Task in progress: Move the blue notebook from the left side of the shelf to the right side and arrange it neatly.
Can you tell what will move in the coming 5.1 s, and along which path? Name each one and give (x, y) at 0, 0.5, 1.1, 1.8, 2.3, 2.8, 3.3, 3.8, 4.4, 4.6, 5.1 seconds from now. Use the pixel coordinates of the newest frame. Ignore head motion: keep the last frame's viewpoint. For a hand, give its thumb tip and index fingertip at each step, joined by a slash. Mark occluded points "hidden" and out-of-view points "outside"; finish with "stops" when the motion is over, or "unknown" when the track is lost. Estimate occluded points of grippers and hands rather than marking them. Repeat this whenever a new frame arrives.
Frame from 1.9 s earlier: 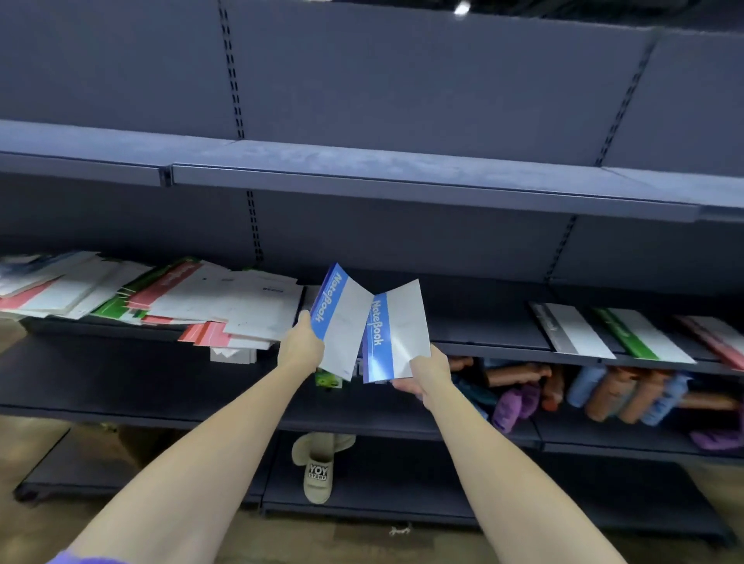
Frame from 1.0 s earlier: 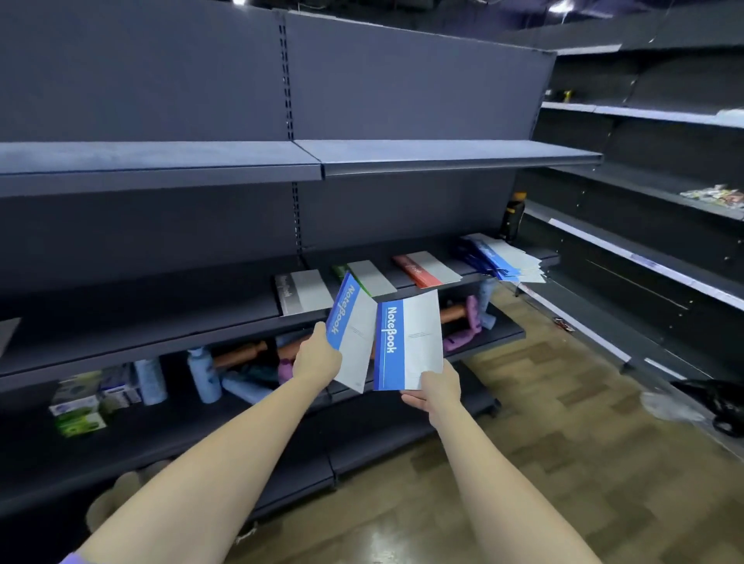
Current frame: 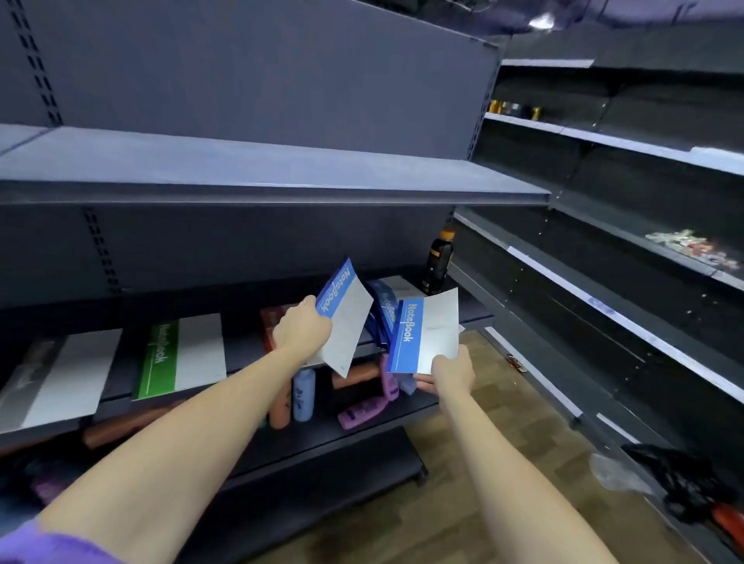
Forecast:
blue and white notebook: (343, 315) (365, 307) (404, 321) stops
left hand: (314, 323)/(314, 318) (353, 313)/(349, 314) (388, 338)/(376, 334) (310, 361)/(298, 343) outside outside unknown
right hand: (446, 370)/(448, 347) (438, 332)/(450, 327) (451, 337)/(450, 336) (357, 351)/(348, 341) (49, 512)/(58, 460) outside outside unknown

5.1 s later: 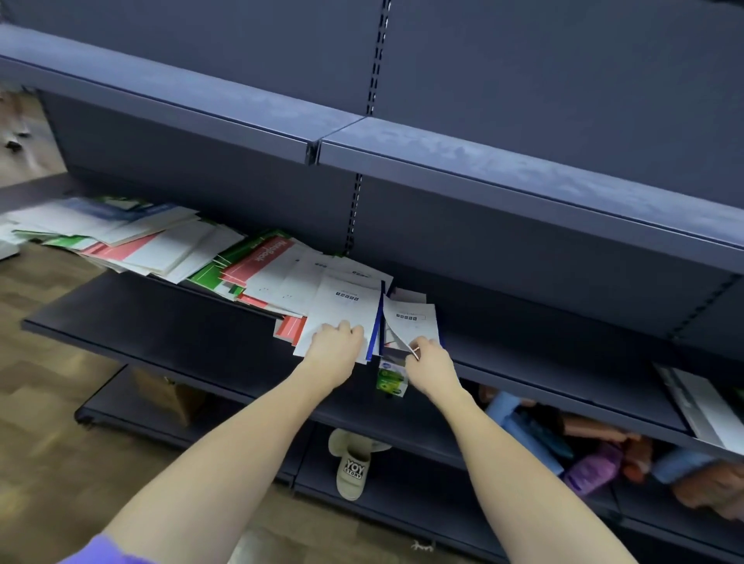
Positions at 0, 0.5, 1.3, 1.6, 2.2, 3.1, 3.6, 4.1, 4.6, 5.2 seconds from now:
blue and white notebook: (343, 315) (362, 307) (342, 331) (354, 329) (557, 405) outside outside outside outside outside
blue and white notebook: (409, 326) (404, 312) (394, 350) (407, 354) (618, 442) outside outside outside outside hidden
left hand: (337, 357)/(345, 337) (348, 319)/(354, 310) (314, 352)/(323, 336) (326, 350)/(334, 334) (519, 409)/(523, 400) outside outside outside outside outside
right hand: (413, 356)/(410, 350) (424, 341)/(415, 336) (412, 377)/(413, 365) (431, 388)/(427, 370) (652, 500)/(647, 475) outside outside outside outside outside

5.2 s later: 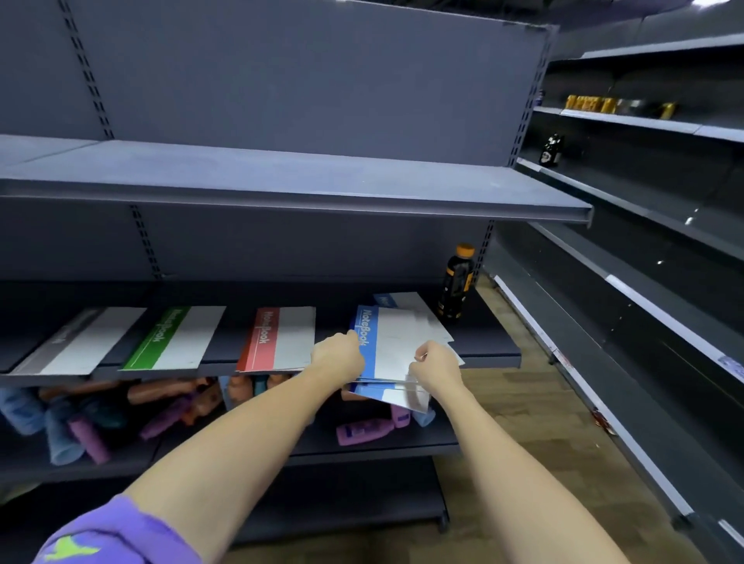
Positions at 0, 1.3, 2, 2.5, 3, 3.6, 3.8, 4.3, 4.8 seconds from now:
left hand: (348, 353)/(345, 345) outside outside outside outside outside outside outside outside
right hand: (418, 366)/(418, 357) outside outside outside outside outside outside outside outside

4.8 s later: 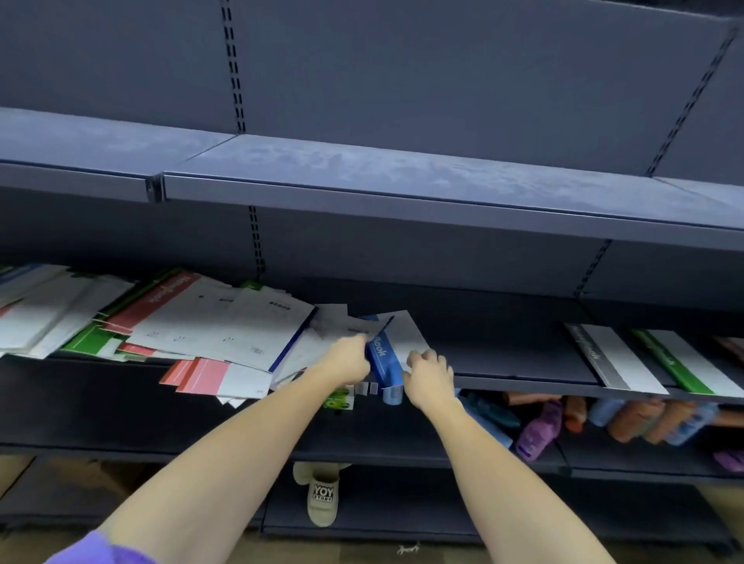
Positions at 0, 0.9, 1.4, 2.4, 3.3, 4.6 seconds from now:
blue and white notebook: (378, 348) (376, 350) (455, 388) outside outside outside
blue and white notebook: (406, 337) (390, 348) (458, 377) outside outside hidden
left hand: (357, 361)/(364, 347) (325, 386)/(308, 350) (389, 400)/(382, 370) outside outside outside
right hand: (408, 370)/(412, 362) (425, 382)/(434, 361) (501, 410)/(487, 398) outside outside outside

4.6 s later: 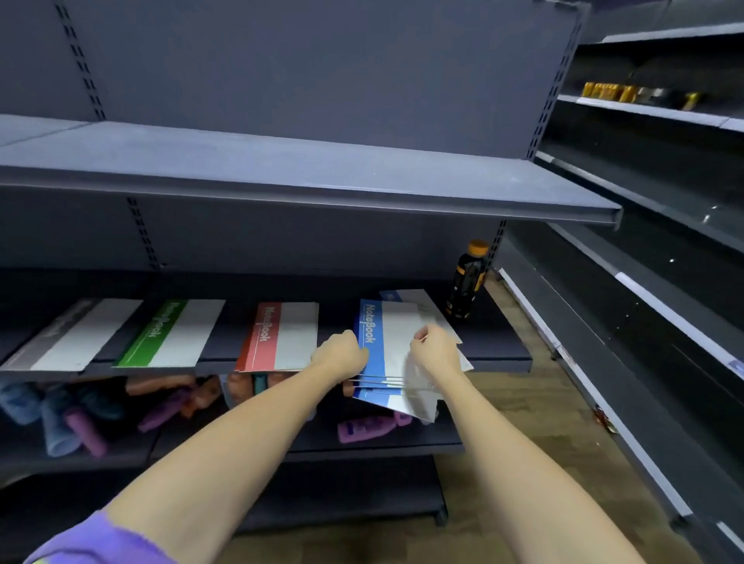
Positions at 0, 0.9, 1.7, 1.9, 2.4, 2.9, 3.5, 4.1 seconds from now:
blue and white notebook: (387, 340) (373, 345) stops
left hand: (359, 349)/(349, 351) outside outside outside outside outside outside outside
right hand: (423, 344)/(416, 341) outside outside outside outside outside outside outside

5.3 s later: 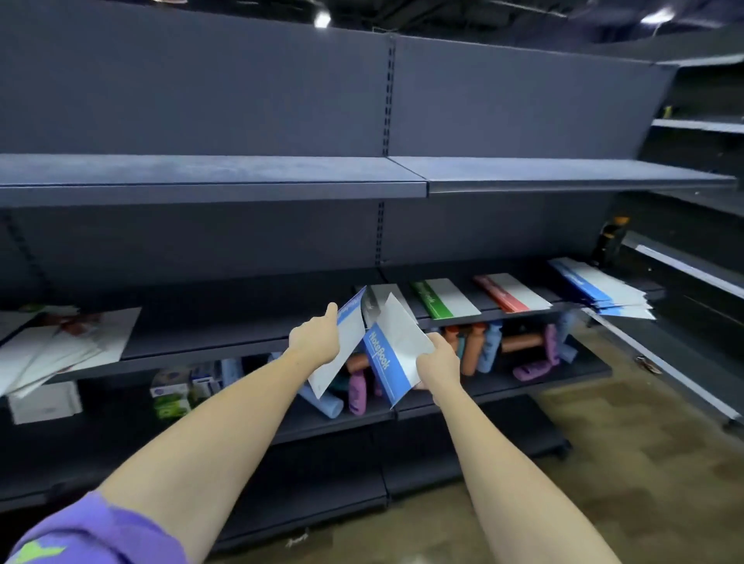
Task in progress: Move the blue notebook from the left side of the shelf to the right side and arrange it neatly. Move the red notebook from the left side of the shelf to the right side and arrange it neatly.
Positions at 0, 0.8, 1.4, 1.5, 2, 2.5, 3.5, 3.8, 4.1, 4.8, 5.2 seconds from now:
blue and white notebook: (343, 340) (533, 265) (562, 252) (565, 251) (607, 277) (613, 280) hidden hidden hidden hidden hidden
blue and white notebook: (396, 347) (573, 291) (613, 272) (606, 277) hidden hidden hidden hidden hidden hidden hidden
left hand: (319, 338)/(329, 315) (509, 265)/(513, 254) (544, 251)/(544, 244) (548, 249)/(546, 242) (584, 270)/(564, 267) (586, 286)/(577, 284) (379, 351)/(362, 346) (303, 372)/(287, 370) (224, 366)/(208, 354) (30, 366)/(16, 353) (13, 368)/(4, 369)
right hand: (432, 364)/(416, 348) (603, 314)/(592, 301) (635, 283)/(634, 278) (630, 284)/(629, 283) (622, 290)/(622, 288) (627, 289)/(617, 282) (402, 345)/(389, 328) (337, 366)/(324, 347) (251, 353)/(244, 336) (103, 356)/(96, 339) (60, 371)/(55, 348)

